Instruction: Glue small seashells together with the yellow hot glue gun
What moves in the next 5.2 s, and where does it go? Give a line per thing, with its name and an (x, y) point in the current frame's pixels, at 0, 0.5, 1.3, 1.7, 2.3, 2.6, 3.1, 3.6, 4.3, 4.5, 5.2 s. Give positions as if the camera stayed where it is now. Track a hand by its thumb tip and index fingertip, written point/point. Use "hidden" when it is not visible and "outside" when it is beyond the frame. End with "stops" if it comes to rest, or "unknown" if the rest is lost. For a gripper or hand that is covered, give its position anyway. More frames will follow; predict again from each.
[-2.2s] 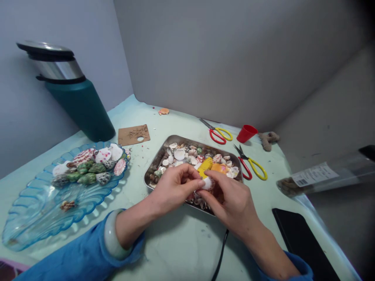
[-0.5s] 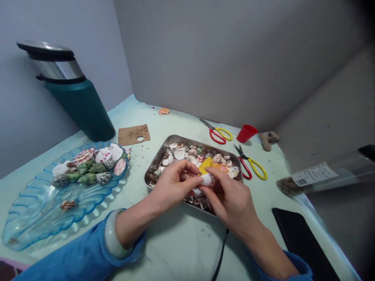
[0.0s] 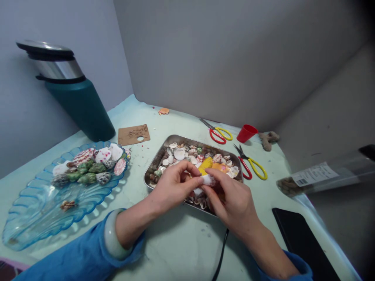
left hand: (207, 179)/(198, 178) (207, 180)/(198, 180) (206, 174)/(199, 176) (204, 171)/(196, 174) (202, 176)/(197, 173) (201, 176)/(197, 175) (204, 177)/(196, 176) (202, 179)/(196, 176) (204, 177)/(199, 174) (203, 172)/(202, 175) (209, 179)/(204, 181)
right hand: (209, 185)/(206, 173) (208, 185)/(206, 174) (211, 185)/(205, 180) (215, 186)/(204, 182) (205, 191)/(202, 180) (204, 192)/(201, 186) (204, 193)/(200, 186) (204, 193)/(200, 187) (204, 191)/(202, 184) (207, 187)/(204, 183) (212, 182)/(211, 176)

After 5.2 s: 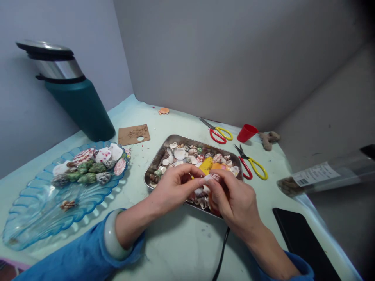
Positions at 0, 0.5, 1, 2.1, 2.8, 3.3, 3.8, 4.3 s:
left hand: (209, 179)/(204, 181) (207, 178)/(198, 176) (207, 179)/(199, 176) (208, 180)/(198, 181) (209, 183)/(197, 177) (209, 182)/(202, 182) stops
right hand: (212, 182)/(211, 176) (209, 184)/(210, 183) (209, 184)/(212, 186) (210, 183)/(211, 188) (212, 184)/(210, 187) (211, 184)/(210, 187) (211, 182)/(209, 183) (211, 182)/(208, 178)

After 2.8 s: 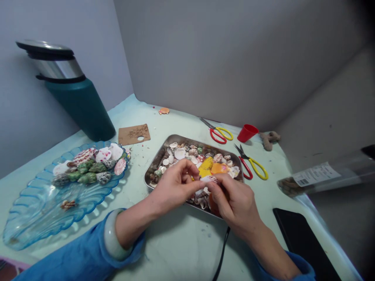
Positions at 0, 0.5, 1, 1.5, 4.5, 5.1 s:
left hand: (209, 183)/(197, 177) (209, 182)/(202, 182) (209, 183)/(201, 183) (209, 184)/(203, 184) (209, 175)/(202, 172) (206, 175)/(197, 173)
right hand: (212, 184)/(211, 187) (211, 184)/(210, 187) (212, 182)/(209, 183) (212, 182)/(208, 178) (213, 175)/(208, 166) (208, 175)/(209, 175)

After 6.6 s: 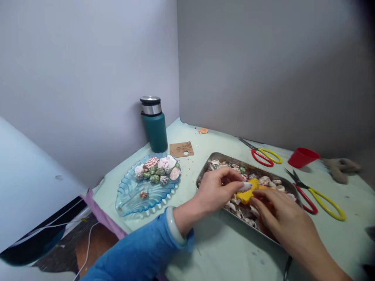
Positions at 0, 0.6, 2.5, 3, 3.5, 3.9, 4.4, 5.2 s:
white seashell with reddish markings: (245, 187) (166, 168) (166, 171) stops
yellow hot glue gun: (249, 192) (249, 192) hidden (279, 187) (287, 188) (287, 187) (269, 189) (276, 192)
left hand: (244, 184)/(240, 183) (166, 164)/(167, 166) (145, 184)/(146, 184) (156, 163)/(157, 162) (163, 161)/(160, 164) (220, 183)/(216, 187) (224, 181)/(226, 185) (241, 185)/(238, 181)

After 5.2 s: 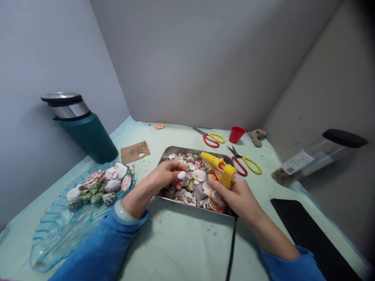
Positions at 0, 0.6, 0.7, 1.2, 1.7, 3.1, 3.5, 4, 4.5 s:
left hand: (189, 175)/(187, 172) (190, 175)/(187, 171) (190, 174)/(187, 171) (184, 174)/(186, 172) (192, 190)/(196, 192) (201, 188)/(196, 189) (210, 191)/(201, 196) (211, 197)/(208, 189) (209, 183)/(208, 185)
right hand: (209, 179)/(210, 178) (208, 183)/(211, 186) (209, 183)/(212, 188) (209, 183)/(208, 179) (209, 182)/(208, 176) (212, 180)/(211, 175) (208, 186)/(212, 188) (212, 178)/(211, 173) (213, 181)/(211, 174)

